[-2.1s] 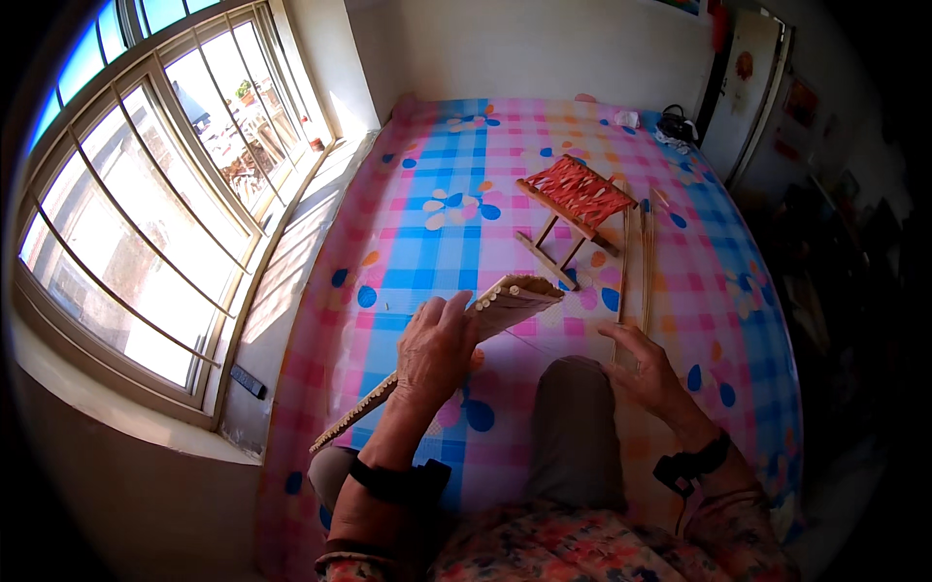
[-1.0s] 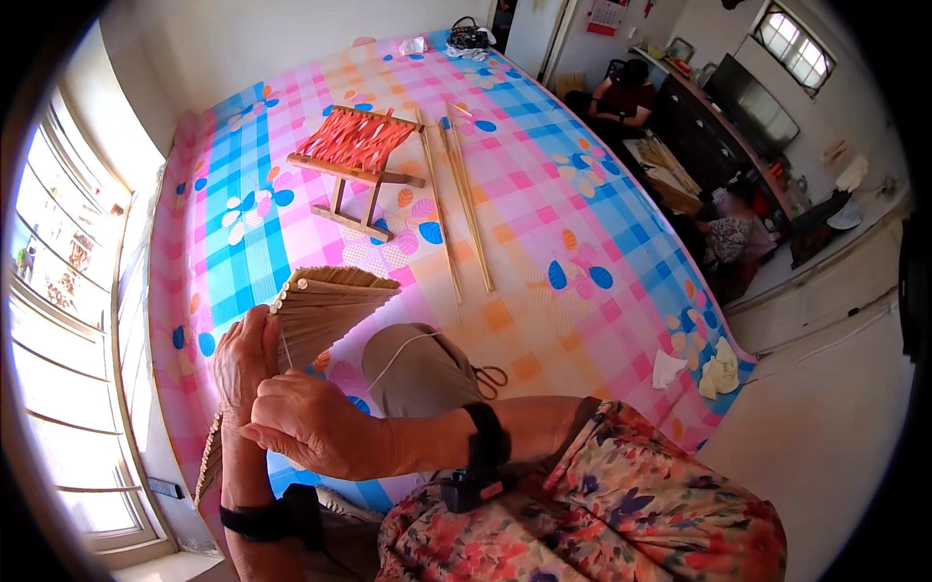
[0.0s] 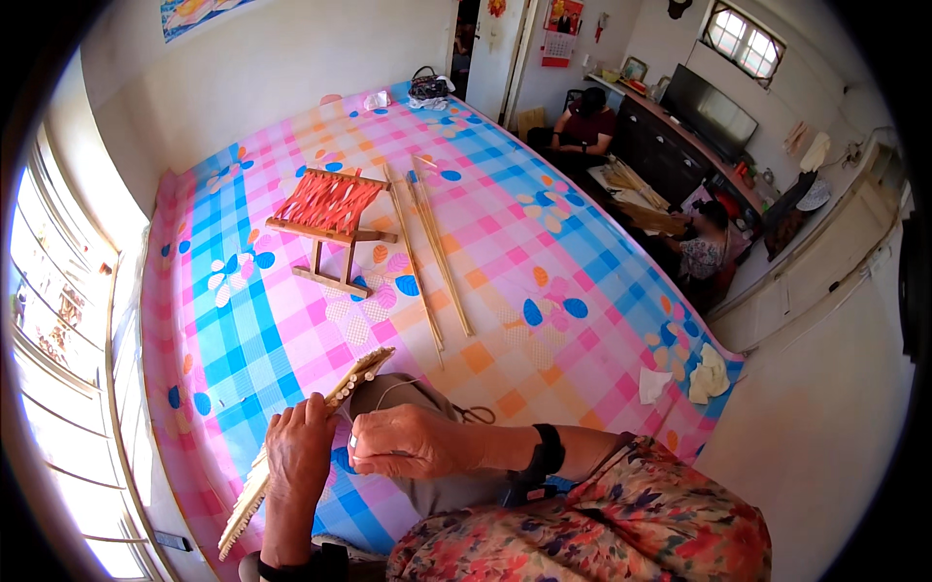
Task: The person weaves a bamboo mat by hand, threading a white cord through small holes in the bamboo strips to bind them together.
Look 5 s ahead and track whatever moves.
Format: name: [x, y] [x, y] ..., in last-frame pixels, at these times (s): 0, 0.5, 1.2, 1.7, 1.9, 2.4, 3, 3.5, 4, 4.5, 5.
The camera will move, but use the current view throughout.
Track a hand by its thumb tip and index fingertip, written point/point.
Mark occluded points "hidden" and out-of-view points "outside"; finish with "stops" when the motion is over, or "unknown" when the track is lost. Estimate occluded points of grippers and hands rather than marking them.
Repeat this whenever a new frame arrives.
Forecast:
bamboo mat: [265, 463] [266, 461] [268, 446] [284, 421] [277, 446] [281, 452] [261, 442] [233, 461] [201, 457] [201, 464] [217, 447]
white cord: [387, 390] [388, 390] [385, 395] [367, 391] [356, 400] [299, 429] [344, 380] [350, 352] [354, 360] [345, 383] [386, 388]
left hand: [334, 418]/[321, 408] [335, 427]/[317, 422] [338, 437]/[318, 433] [261, 460]/[245, 453] [247, 476]/[232, 469] [253, 443]/[239, 432] [209, 423]/[203, 420] [186, 426]/[181, 425] [148, 437]/[149, 440] [129, 457]/[136, 466] [167, 445]/[165, 441]
right hand: [369, 478]/[372, 470] [367, 468]/[368, 457] [367, 467]/[370, 457] [345, 462]/[350, 453] [339, 465]/[342, 458] [339, 463]/[339, 457] [466, 379]/[466, 380] [551, 340]/[551, 348] [621, 326]/[622, 332] [627, 321]/[626, 325] [549, 306]/[547, 300]

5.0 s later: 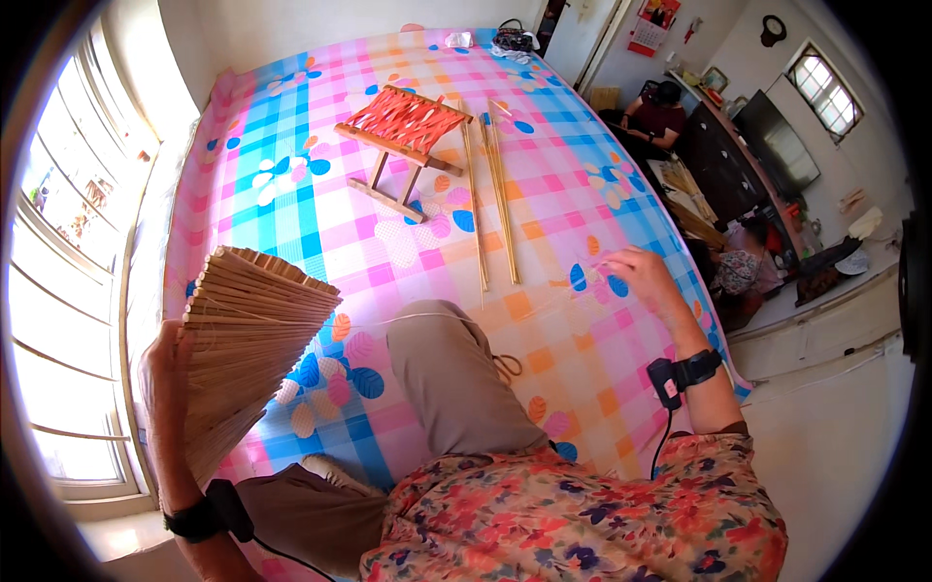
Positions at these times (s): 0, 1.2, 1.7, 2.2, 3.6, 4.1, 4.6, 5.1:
bamboo mat: [240, 346] [304, 383] [304, 383] [304, 383] [302, 363] [270, 342] [256, 336] [262, 343]
white cord: [430, 314] [429, 334] [437, 321] [447, 323] [441, 346] [467, 297] [268, 300] [270, 305]
metal needle: hidden [352, 426] [355, 390] [359, 374] [470, 230] [299, 285] [275, 282] [276, 284]
left hand: [183, 338]/[181, 333] [360, 434]/[352, 397] [328, 408]/[329, 414] [347, 410]/[348, 416] [291, 357]/[283, 345] [250, 301]/[248, 295] [242, 292]/[244, 289] [254, 305]/[247, 296]
right hand: [610, 270]/[608, 265] [378, 426]/[355, 407] [375, 409]/[364, 389] [360, 399]/[358, 392] [477, 243]/[465, 228] [315, 288]/[313, 280] [303, 290]/[290, 277] [305, 294]/[290, 281]

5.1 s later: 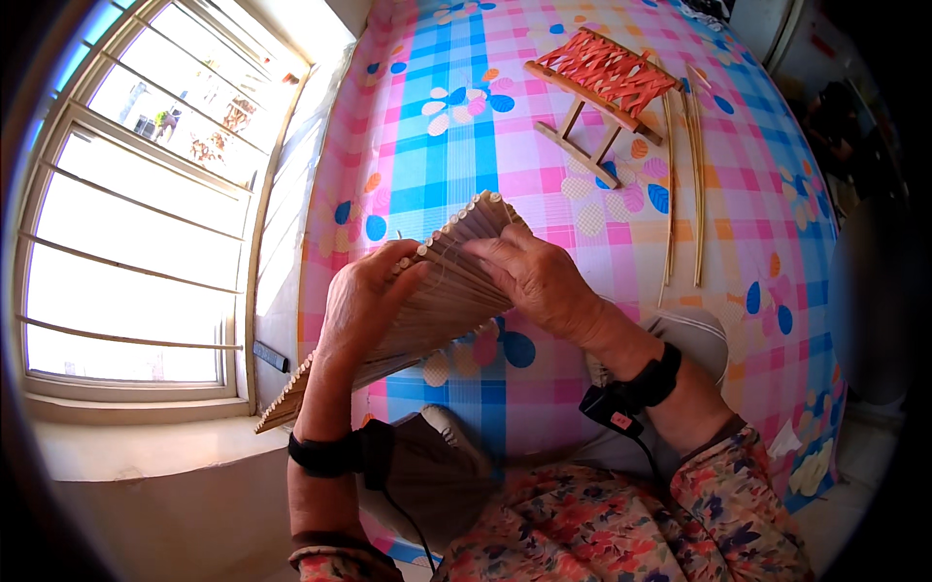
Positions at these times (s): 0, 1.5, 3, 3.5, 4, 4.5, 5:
bamboo mat: [422, 313] [445, 315] [422, 312] [429, 310] [435, 309] [468, 325] [444, 386]
white cord: [440, 271] [641, 315] [632, 308] [645, 311] [660, 315] [677, 320] [666, 334]
metal needle: [451, 247] [466, 285] [439, 268] [441, 267] [454, 269] [491, 329] [525, 385]
left hand: [420, 267]/[412, 252] [434, 298]/[426, 278] [408, 288]/[404, 271] unknown
right hand: [487, 266]/[471, 247] [504, 297]/[483, 277] [482, 279]/[456, 258] [487, 278]/[458, 259] [487, 283]/[461, 259] [512, 336]/[496, 314] [540, 395]/[531, 373]

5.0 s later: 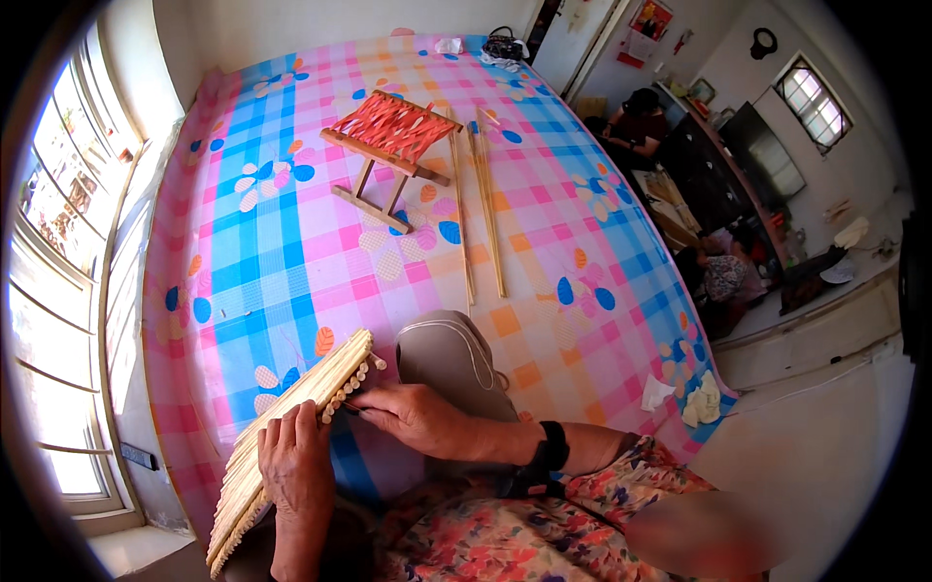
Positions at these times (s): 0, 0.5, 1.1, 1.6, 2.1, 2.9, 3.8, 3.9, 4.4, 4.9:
bamboo mat: [277, 429] [294, 442] [306, 436] [303, 433] [300, 430] [299, 432] [233, 445] [225, 440] [218, 436] [226, 428]
white cord: [459, 332] [425, 329] [466, 331] [463, 329] [464, 329] [456, 327] [371, 392] [370, 391] [350, 397] [369, 400]
left hand: [322, 428]/[308, 409] [355, 461]/[341, 434] [367, 480]/[357, 453] [363, 476]/[354, 451] [356, 473]/[347, 448] [359, 476]/[351, 451] [314, 378]/[290, 383] [304, 363]/[279, 374] [287, 336]/[265, 352] [301, 334]/[278, 350]
right hand: [363, 418]/[348, 400] [409, 449]/[388, 438] [438, 470]/[416, 461] [441, 466]/[417, 455] [436, 464]/[412, 452] [424, 465]/[402, 459] [361, 354]/[349, 340] [353, 342]/[345, 327] [301, 328]/[299, 333] [317, 334]/[323, 338]

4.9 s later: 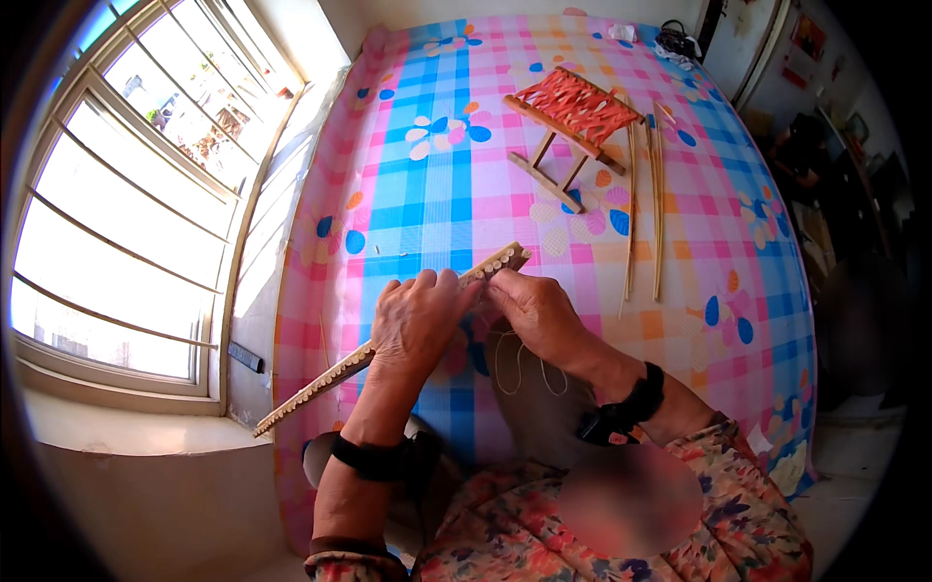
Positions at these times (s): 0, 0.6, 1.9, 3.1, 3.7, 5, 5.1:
bamboo mat: [367, 354] [365, 353] [378, 348] [373, 346] [408, 286] [382, 329] [384, 329]
white cord: [520, 364] [520, 357] [522, 356] [516, 358] [528, 362] [366, 318] [367, 317]
metal needle: hidden [491, 286] hidden hidden [536, 292] [363, 285] [364, 284]
left hand: [473, 286]/[444, 295] [476, 283]/[446, 290] [480, 285]/[457, 292] [472, 286]/[452, 288] [408, 256]/[386, 266] [335, 289]/[345, 295] [337, 288]/[346, 293]
right hand: [490, 289]/[493, 294] [507, 291]/[505, 298] [503, 293]/[503, 291] [498, 293]/[498, 289] [556, 309]/[552, 299] [412, 301]/[379, 282] [416, 299]/[380, 281]

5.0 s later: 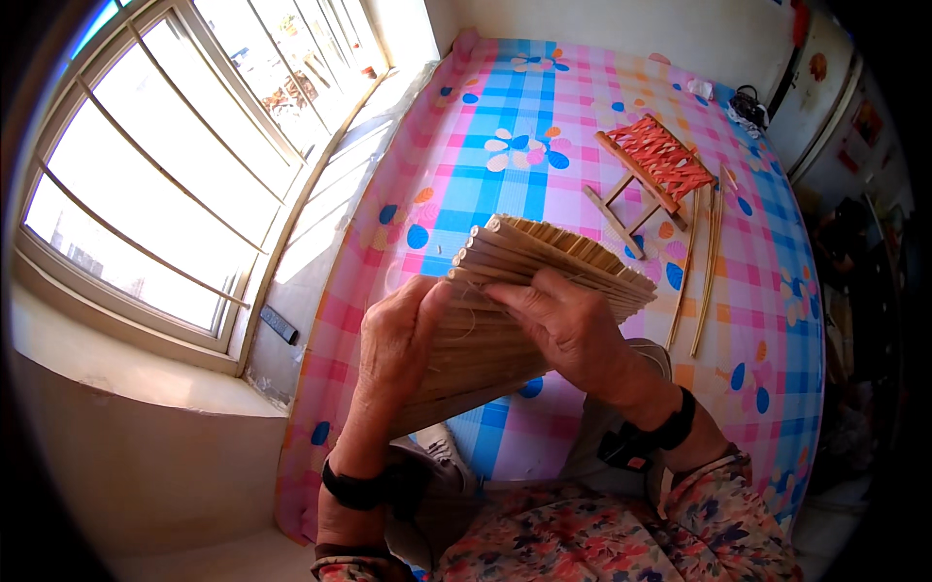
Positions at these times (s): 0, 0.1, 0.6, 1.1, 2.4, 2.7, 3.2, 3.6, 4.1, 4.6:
bamboo mat: [481, 335] [482, 334] [500, 343] [503, 437] [564, 395] stops
white cord: [469, 320] [471, 320] [502, 310] [732, 391] [710, 376] stops
metal needle: [473, 287] [475, 286] [504, 299] hidden hidden hidden hidden hidden hidden hidden
left hand: [444, 284]/[443, 291] [447, 283]/[445, 290] [480, 307]/[468, 303] [617, 411]/[612, 401] [581, 470]/[598, 439] [584, 468]/[598, 438] [575, 467]/[591, 434] [579, 469]/[592, 437] [580, 470]/[592, 441] [605, 459]/[594, 437]
right hand: [519, 314]/[493, 288] [522, 313]/[495, 287] [549, 329]/[526, 305] [667, 438]/[662, 410] [625, 482]/[624, 468] [625, 480]/[625, 468] [632, 486]/[625, 466] [639, 482]/[633, 462] [631, 476]/[628, 460] [628, 468]/[627, 455]

